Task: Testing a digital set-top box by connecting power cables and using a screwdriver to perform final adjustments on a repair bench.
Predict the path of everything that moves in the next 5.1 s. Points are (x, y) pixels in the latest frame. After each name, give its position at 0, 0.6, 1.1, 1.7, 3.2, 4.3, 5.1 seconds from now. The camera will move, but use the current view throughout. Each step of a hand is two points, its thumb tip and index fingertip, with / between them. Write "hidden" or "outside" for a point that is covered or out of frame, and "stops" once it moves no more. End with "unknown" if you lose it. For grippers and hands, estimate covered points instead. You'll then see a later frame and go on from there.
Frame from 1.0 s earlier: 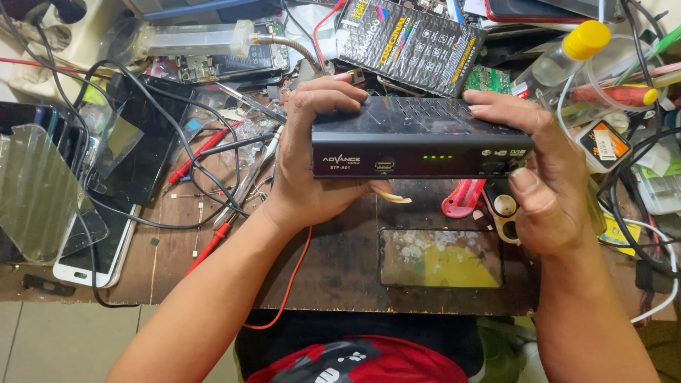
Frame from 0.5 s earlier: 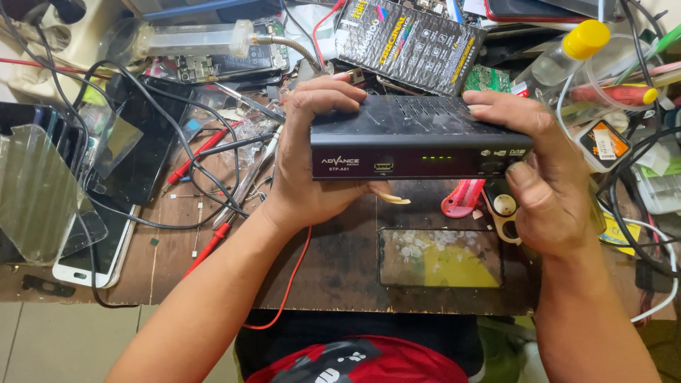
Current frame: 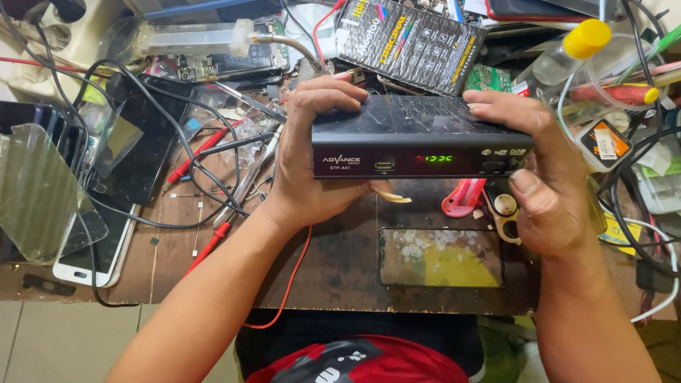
right hand: (519, 173)/(479, 116) (519, 174)/(478, 115) (520, 174)/(479, 115) (519, 170)/(479, 115) (521, 176)/(475, 116) (513, 177)/(474, 102) (487, 200)/(478, 103)

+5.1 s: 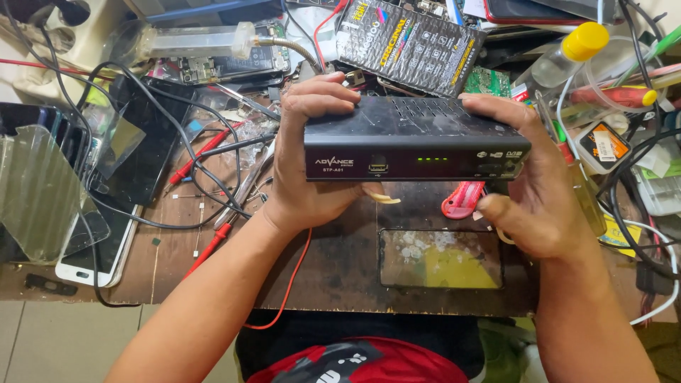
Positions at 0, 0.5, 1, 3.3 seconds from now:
black set-top box: (416, 139) (428, 148) (424, 157) (441, 149)
left hand: (378, 196)/(347, 111) (389, 212)/(366, 111) (171, 41)/(163, 25) unknown
right hand: (483, 199)/(474, 103) (474, 202)/(465, 119) (463, 204)/(462, 114) (494, 180)/(487, 108)

